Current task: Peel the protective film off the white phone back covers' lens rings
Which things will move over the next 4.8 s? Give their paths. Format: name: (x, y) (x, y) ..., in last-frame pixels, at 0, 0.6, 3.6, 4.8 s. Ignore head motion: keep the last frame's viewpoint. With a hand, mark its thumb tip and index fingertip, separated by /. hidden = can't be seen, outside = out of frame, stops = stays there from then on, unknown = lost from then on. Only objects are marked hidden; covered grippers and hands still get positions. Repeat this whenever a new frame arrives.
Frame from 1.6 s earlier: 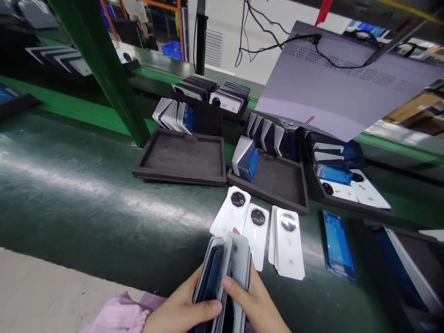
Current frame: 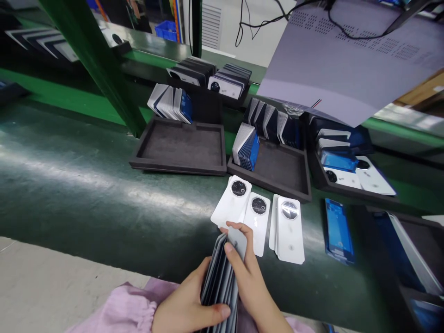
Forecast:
stack of phone back covers: (223, 282) (224, 281) (196, 108) (196, 108)
left hand: (231, 310)/(230, 266) (221, 283)/(226, 259) (178, 166)/(195, 141) (239, 221)/(247, 203)
right hand: (228, 240)/(231, 228) (246, 229)/(240, 218) unknown

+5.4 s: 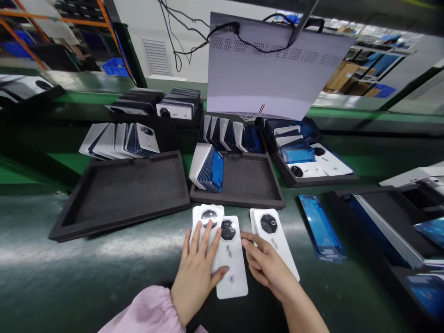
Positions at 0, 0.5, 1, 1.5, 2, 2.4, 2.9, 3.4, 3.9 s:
white phone back cover: (231, 256) (240, 260) (231, 268) (226, 266) (224, 269) (227, 273) (228, 269) (225, 265) (231, 267)
clear lens protective film: hidden hidden hidden hidden hidden (221, 242) (228, 240) stops
left hand: (219, 258)/(222, 230) (217, 248)/(212, 223) (206, 250)/(210, 240) (213, 245)/(206, 262) (213, 243)/(206, 261) (223, 249)/(220, 262) (219, 245)/(216, 225) (216, 250)/(231, 241) (224, 255)/(221, 222)
right hand: (241, 235)/(238, 237) (234, 239)/(254, 253) (232, 245)/(245, 275) unknown

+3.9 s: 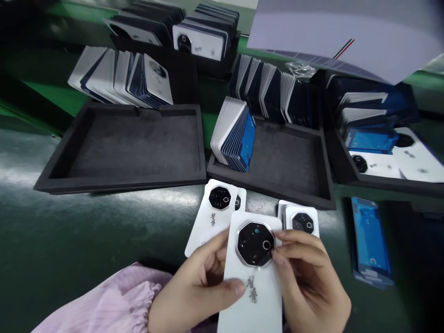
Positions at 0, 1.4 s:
clear lens protective film: (257, 244) (260, 283)
left hand: (255, 282)/(252, 224) (251, 267)/(264, 261)
right hand: (275, 252)/(275, 254) (273, 265)/(277, 290)

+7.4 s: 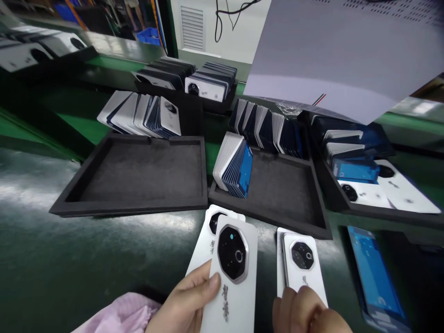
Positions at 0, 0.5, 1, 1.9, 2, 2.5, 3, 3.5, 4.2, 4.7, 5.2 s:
white phone back cover: (231, 282) (224, 282) (235, 295) (245, 305) (244, 304) (241, 303) (244, 308) (243, 307) (260, 293) (310, 288) (314, 289)
white phone back cover: (208, 240) (208, 240) (208, 240) (208, 240) (208, 240) (208, 240) (208, 240) (208, 240) (208, 240) (208, 240) (234, 295)
clear lens protective film: hidden hidden hidden (254, 267) (254, 266) (268, 300) (252, 271) (250, 270) (258, 263) hidden hidden
left hand: (224, 273)/(238, 266) (224, 275)/(233, 261) (231, 290)/(239, 271) (246, 293)/(255, 275) (244, 290)/(253, 274) (241, 287)/(250, 275) (246, 295)/(258, 282) (245, 294)/(257, 283) (236, 287)/(243, 270) (207, 251)/(194, 254) (230, 281)/(223, 302)

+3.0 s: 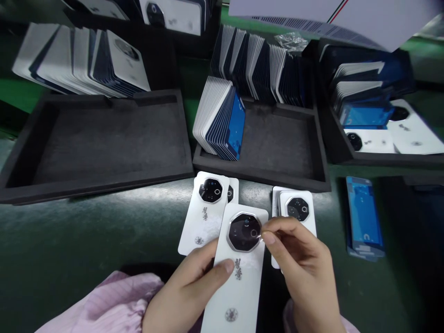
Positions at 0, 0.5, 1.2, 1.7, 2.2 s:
white phone back cover: (237, 269) (236, 268) (254, 253) (305, 238) (313, 242)
white phone back cover: (204, 214) (204, 214) (204, 214) (204, 214) (230, 252)
clear lens protective film: (246, 232) (244, 231) (253, 223) hidden hidden
left hand: (240, 255)/(253, 241) (239, 254)/(252, 241) (229, 249)/(237, 231) (200, 218)/(186, 223) (222, 245)/(216, 263)
right hand: (261, 229)/(262, 236) (259, 230)/(261, 238) (270, 228)/(267, 232) (306, 211)/(322, 218) (245, 236)/(240, 223)

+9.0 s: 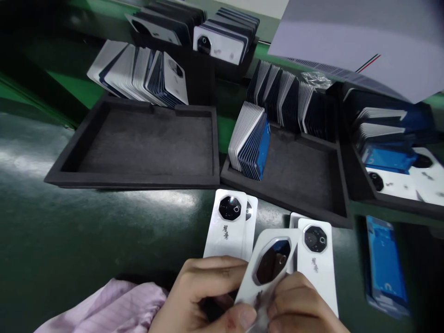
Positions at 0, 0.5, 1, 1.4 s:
white phone back cover: (265, 282) (262, 281) (254, 275) (256, 287)
left hand: (269, 319)/(274, 316) (259, 319)/(258, 272) (241, 263)/(254, 277) (251, 273)/(257, 306)

